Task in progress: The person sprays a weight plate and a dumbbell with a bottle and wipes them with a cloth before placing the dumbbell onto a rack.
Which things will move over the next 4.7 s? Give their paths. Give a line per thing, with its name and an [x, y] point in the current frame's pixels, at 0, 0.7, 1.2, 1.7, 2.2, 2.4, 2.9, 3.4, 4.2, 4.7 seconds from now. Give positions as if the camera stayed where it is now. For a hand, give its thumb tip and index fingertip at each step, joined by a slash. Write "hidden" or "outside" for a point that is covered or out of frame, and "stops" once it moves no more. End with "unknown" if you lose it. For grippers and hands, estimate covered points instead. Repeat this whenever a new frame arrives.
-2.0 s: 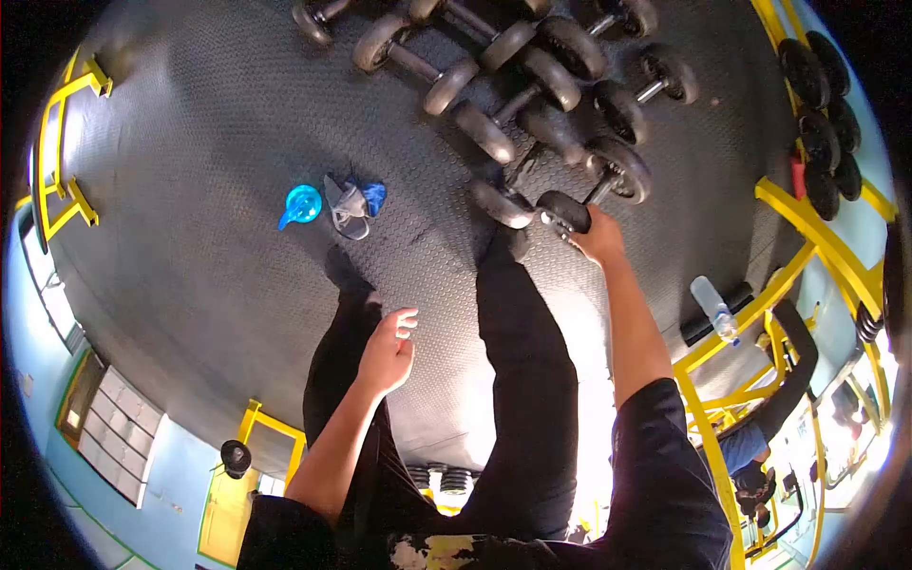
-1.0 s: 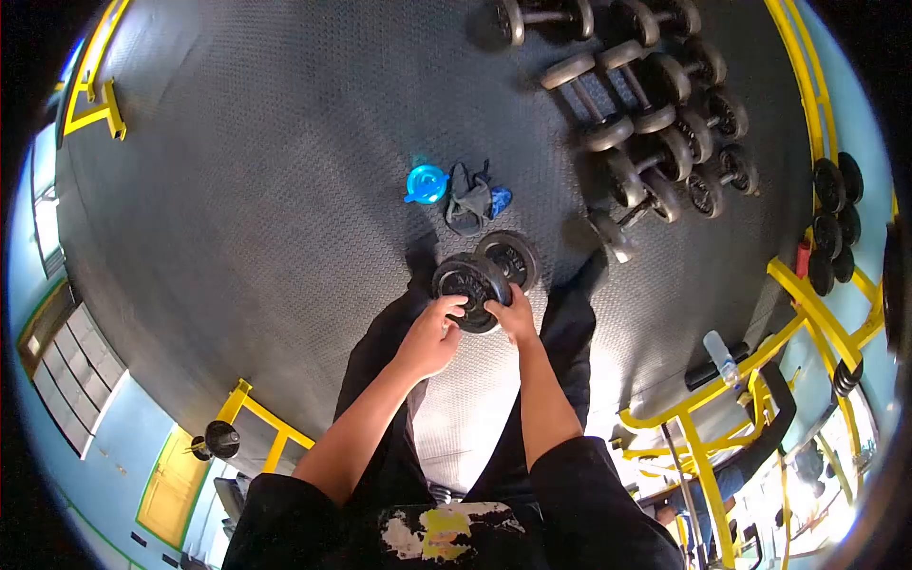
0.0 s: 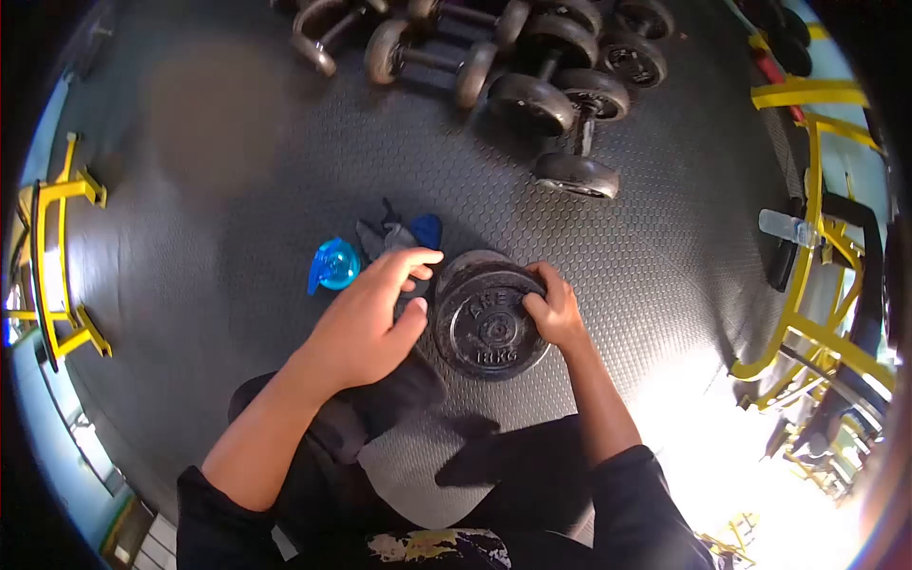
black 10 kg dumbbell: [492, 319] [488, 301] [490, 303] stops
blue spray bottle: [335, 265] [335, 265] [335, 265] [345, 256] [340, 329] [324, 323] [326, 337] [382, 368] [414, 393] [398, 277]
blue and grey cloth: [400, 235] [400, 235] [400, 235] [400, 235] [400, 235] [407, 239] [394, 230] [513, 381] [574, 400] [586, 385]
left hand: [419, 308]/[435, 257] [360, 403]/[339, 367] [328, 351]/[303, 310] [347, 274]/[346, 226] [321, 339]/[311, 302] [305, 326]/[296, 293] [311, 337]/[319, 312] [391, 381]/[406, 357] [439, 402]/[445, 390] [408, 290]/[399, 253]
right hand: [528, 295]/[530, 271] [530, 280]/[532, 270] [529, 278]/[536, 274] [536, 275]/[550, 280] [387, 331]/[388, 322] [370, 285]/[383, 261] [385, 265]/[402, 247] [525, 457]/[547, 455] [585, 481]/[629, 452] [620, 448]/[660, 421]

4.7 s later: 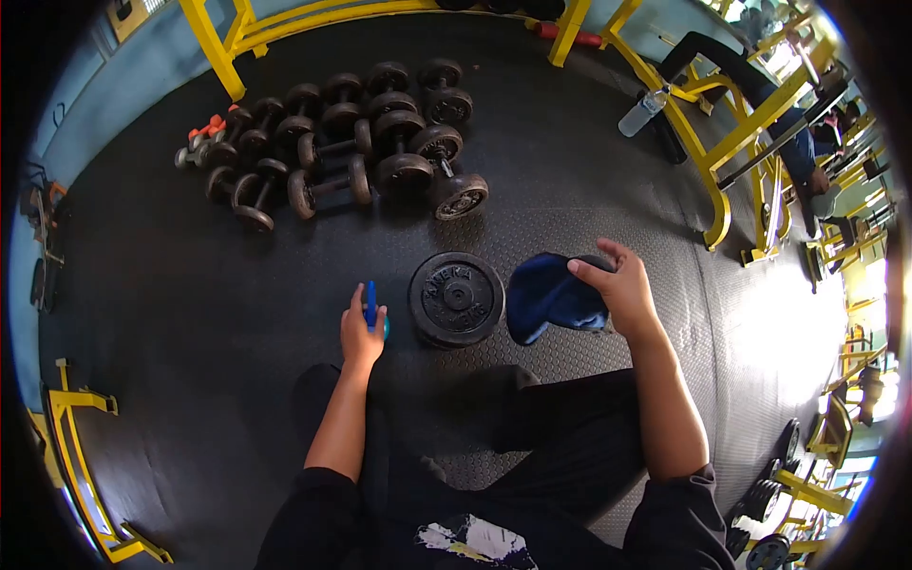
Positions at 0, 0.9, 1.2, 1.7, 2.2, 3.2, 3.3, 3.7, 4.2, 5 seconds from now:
blue and grey cloth: [553, 296] [479, 293] [471, 292] [474, 298] [452, 293] [488, 300] [491, 298] [443, 303] [430, 305] [440, 322]
left hand: [383, 310]/[364, 289] [404, 300]/[369, 270] [405, 303]/[369, 270] [408, 306]/[378, 273] [395, 310]/[358, 284] [370, 299]/[364, 288] [369, 304]/[362, 292] [366, 311]/[354, 296] [372, 309]/[357, 291] [383, 313]/[372, 289]
right hand: [575, 268]/[596, 243] [463, 362]/[466, 339] [432, 340]/[435, 311] [435, 319]/[468, 283] [432, 270]/[472, 247] [473, 266]/[500, 260] [462, 248]/[476, 265] [400, 286]/[418, 272] [401, 291]/[420, 278] [457, 325]/[444, 326]

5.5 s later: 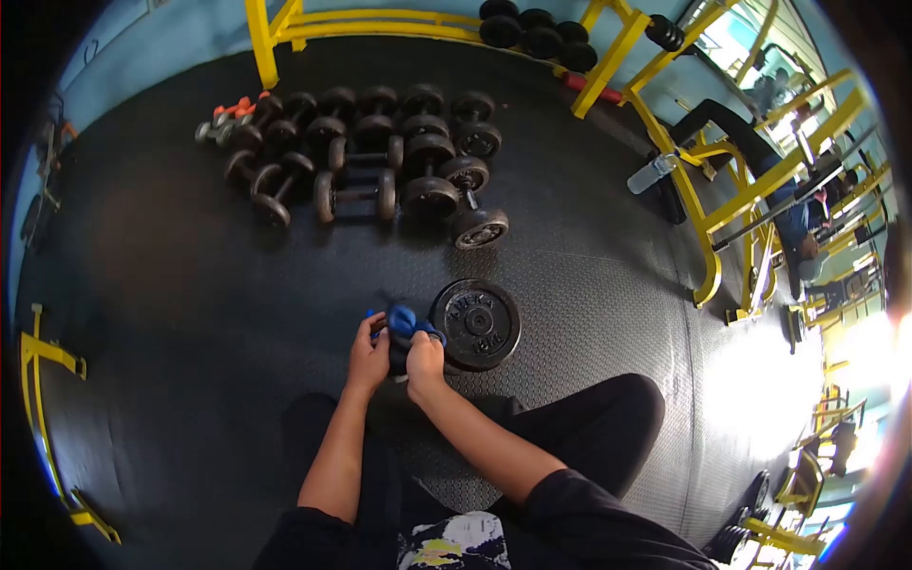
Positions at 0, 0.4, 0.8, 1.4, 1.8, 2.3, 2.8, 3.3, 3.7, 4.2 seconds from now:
black 10 kg dumbbell: [476, 325] [483, 324] [509, 312] [542, 305] [553, 315] [551, 296] [533, 269] [513, 254] [495, 280] [478, 294]
blue and grey cloth: [405, 331] [554, 263] [646, 273] [618, 247] [648, 244] [611, 236] [611, 215] [564, 215] [454, 280] [448, 304]
left hand: [385, 332]/[381, 315] [451, 341]/[426, 316] [472, 327]/[438, 311] [580, 307]/[539, 280] [576, 351]/[559, 337] [483, 319]/[499, 323] [443, 305]/[461, 306] [415, 309]/[405, 341] [429, 313]/[447, 312] [428, 320]/[452, 327]
right hand: [415, 335]/[407, 338] [577, 277]/[571, 275] [659, 278]/[656, 276] [634, 253]/[629, 253] [660, 255]/[657, 255] [627, 246]/[620, 248] [625, 219]/[617, 225] [577, 212]/[570, 218] [443, 267]/[474, 259] [440, 291]/[473, 281]

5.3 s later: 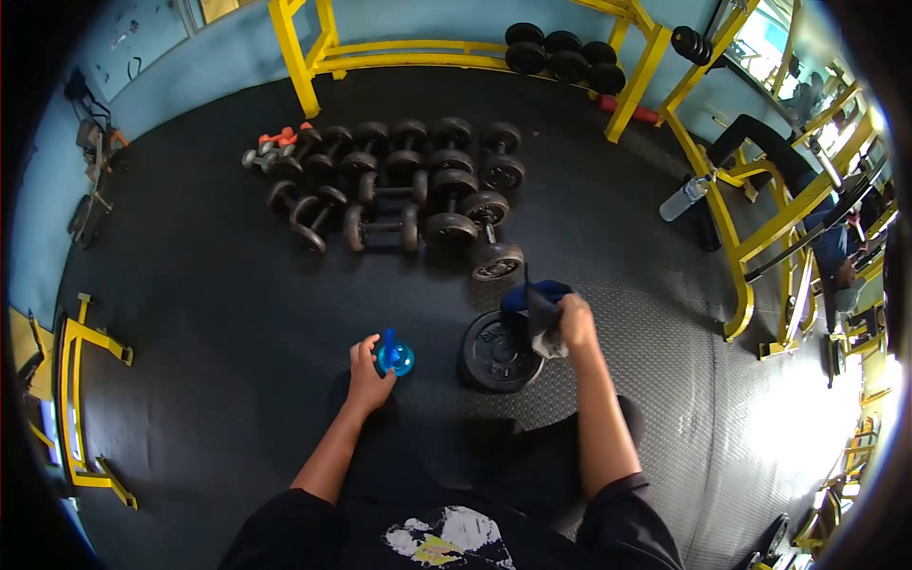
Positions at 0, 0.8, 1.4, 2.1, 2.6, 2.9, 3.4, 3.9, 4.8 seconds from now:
blue spray bottle: [395, 358] [403, 360] [456, 420] [448, 398] [422, 344] stops
blue and grey cloth: [539, 315] [563, 310] [618, 326] [617, 343] [624, 335] [548, 343] [539, 363] [528, 376] [524, 340]
left hand: [391, 372]/[377, 338] [409, 356]/[399, 329] [473, 410]/[474, 388] [461, 386]/[457, 362] [435, 349]/[418, 310] [439, 368]/[427, 320] [521, 404]/[521, 392] [477, 381]/[473, 366] [461, 351]/[464, 336]
right hand: [563, 301]/[555, 304] [605, 276]/[584, 268] [655, 300]/[636, 288] [647, 323]/[630, 305] [654, 333]/[647, 314] [545, 360]/[544, 348] [549, 373]/[552, 355] [547, 371]/[551, 357] [491, 354]/[514, 328]

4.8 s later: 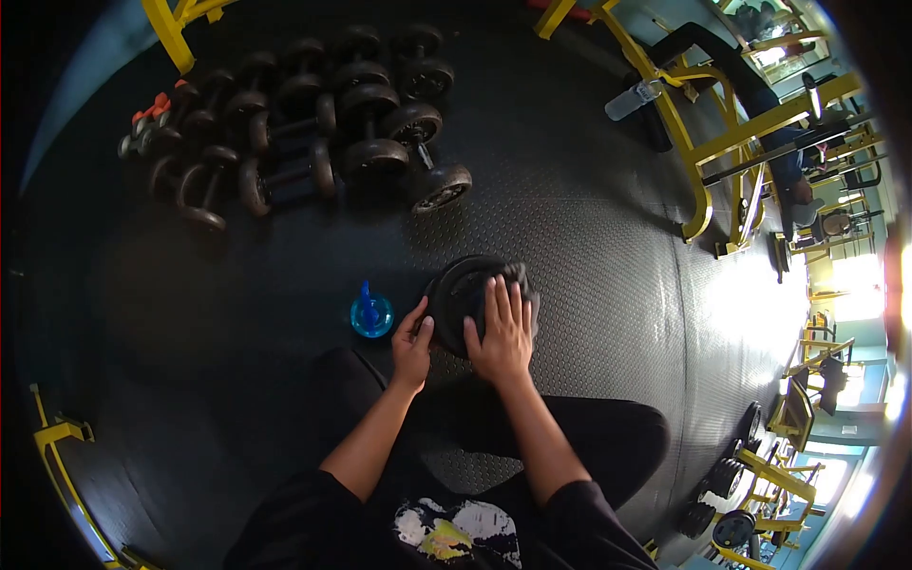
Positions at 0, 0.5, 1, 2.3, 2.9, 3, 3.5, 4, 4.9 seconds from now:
black 10 kg dumbbell: [467, 302] [463, 300] [475, 304] [466, 305] [468, 306] [468, 306] [470, 302] [499, 296] [494, 285]
blue and grey cloth: [510, 296] [494, 298] [505, 327] [500, 312] [440, 288] [436, 291] [508, 355] [515, 337] [522, 289]
left hand: [430, 322]/[427, 300] [426, 319]/[426, 300] [380, 306]/[399, 291] [399, 303]/[421, 303] [380, 313]/[400, 304] [392, 316]/[413, 306] [418, 318]/[407, 300] [450, 292]/[438, 279] [443, 317]/[430, 315]
right hand: [471, 321]/[494, 283] [444, 268]/[477, 235] [486, 352]/[509, 315] [514, 302]/[525, 303] [438, 300]/[451, 271] [449, 290]/[460, 236] [464, 384]/[453, 370] [531, 355]/[525, 307] [535, 305]/[524, 269]

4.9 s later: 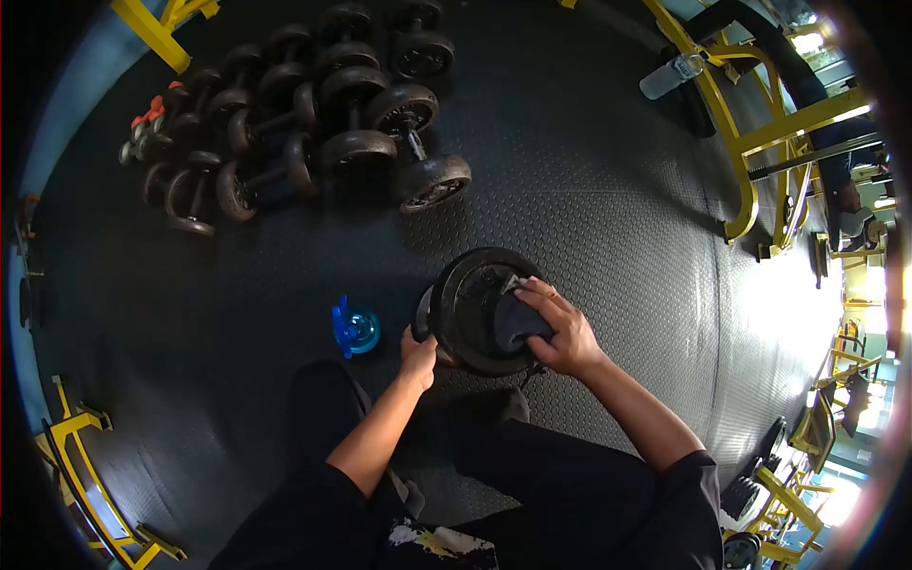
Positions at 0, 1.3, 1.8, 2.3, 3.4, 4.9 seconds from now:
black 10 kg dumbbell: [484, 311] [500, 302] [494, 294] [508, 302] [520, 320] [535, 323]
blue and grey cloth: [516, 319] [441, 339] [463, 303] [467, 362] [509, 277] [443, 274]
left hand: [438, 332]/[427, 326] [393, 308]/[430, 289] [404, 311]/[428, 292] [420, 287]/[438, 285] [449, 329]/[431, 304] [449, 312]/[440, 285]
right hand: [532, 341]/[521, 295] [454, 369]/[438, 338] [419, 266]/[420, 275] [469, 378]/[455, 364] [510, 259]/[505, 264] [439, 271]/[439, 280]

